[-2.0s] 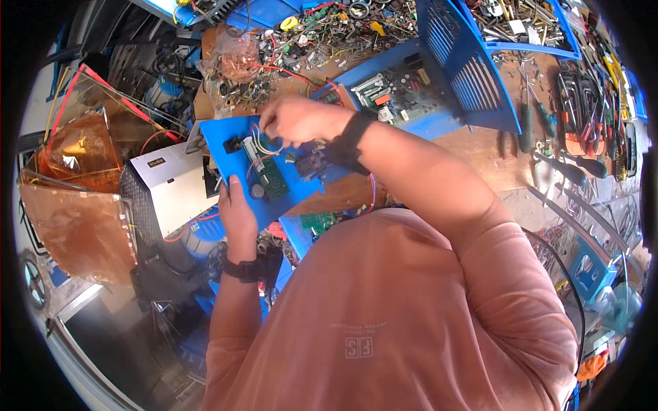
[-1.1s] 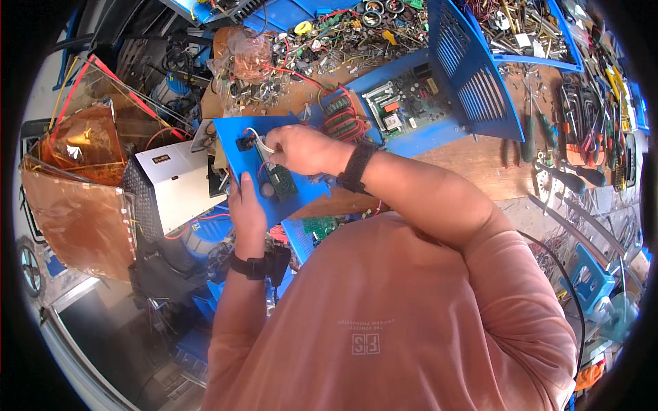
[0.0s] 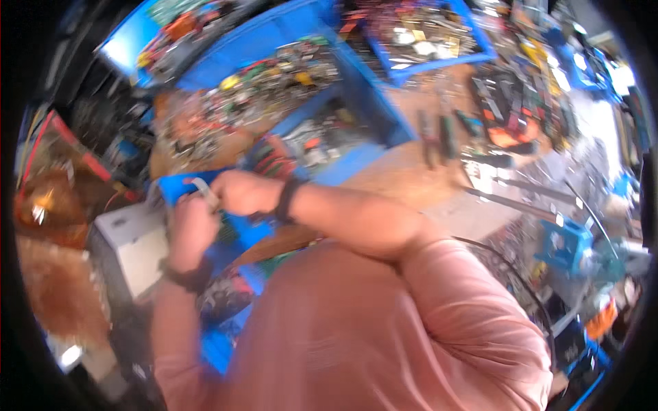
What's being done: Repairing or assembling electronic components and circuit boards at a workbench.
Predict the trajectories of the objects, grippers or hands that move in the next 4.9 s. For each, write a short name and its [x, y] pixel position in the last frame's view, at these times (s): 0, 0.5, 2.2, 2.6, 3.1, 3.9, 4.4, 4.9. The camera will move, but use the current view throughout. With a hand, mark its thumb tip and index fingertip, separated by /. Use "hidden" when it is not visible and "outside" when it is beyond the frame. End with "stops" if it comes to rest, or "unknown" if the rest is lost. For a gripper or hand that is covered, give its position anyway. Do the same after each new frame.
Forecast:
red-handled needle-nose pliers: [429, 139] [429, 139] [399, 218] [360, 199] [359, 203] [279, 219] [281, 195] [286, 192]
left hand: [217, 212]/[216, 206] [211, 213]/[215, 214] [196, 206]/[193, 207] [196, 220]/[194, 220] [195, 216]/[194, 216] [210, 196]/[211, 194] [220, 195]/[222, 188] [217, 191]/[225, 184]
right hand: [225, 206]/[219, 206] [427, 187]/[421, 179] [417, 259]/[396, 231] [368, 223]/[352, 217] [367, 221]/[343, 216] [295, 234]/[285, 221] [280, 231]/[270, 209] [280, 235]/[273, 207]

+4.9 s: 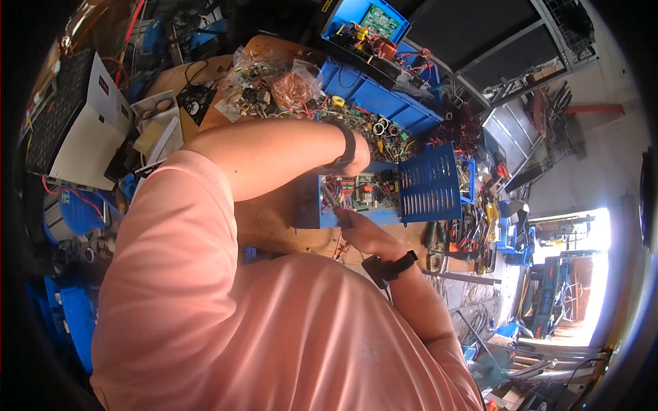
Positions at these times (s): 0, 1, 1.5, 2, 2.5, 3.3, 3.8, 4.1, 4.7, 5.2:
red-handled needle-nose pliers: [336, 207] [322, 193] [315, 193] [316, 193] [321, 191] hidden hidden [321, 191] stops
left hand: [333, 167]/[335, 167] [333, 178]/[331, 176] [335, 179]/[331, 177] [331, 175]/[328, 175] [328, 174]/[324, 175] [330, 172]/[326, 170] [329, 171]/[327, 167] [329, 175]/[327, 167] [333, 170]/[330, 167] [324, 153]/[325, 148]
right hand: [343, 232]/[336, 210] [323, 211]/[318, 194] [309, 206]/[299, 191] [316, 205]/[311, 200] [324, 203]/[324, 196] [315, 204]/[308, 199] [313, 199]/[308, 197] [318, 206]/[319, 218] [335, 198]/[336, 194] [329, 213]/[326, 211]

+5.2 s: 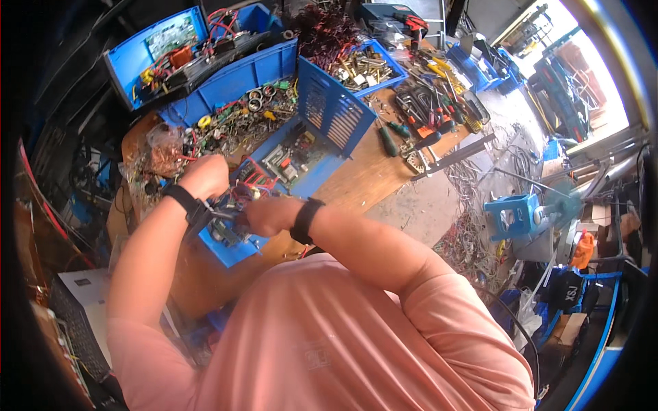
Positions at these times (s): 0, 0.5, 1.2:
blue metal panel with small green circuit board: [222, 234] [226, 233] [232, 190]
red-handled needle-nose pliers: [232, 215] [389, 169] [363, 154]
left hand: [211, 185]/[211, 178] [233, 177]/[226, 178] [294, 196]/[284, 199]
right hand: [252, 229]/[253, 226] [385, 186]/[383, 180] [383, 189]/[376, 187]

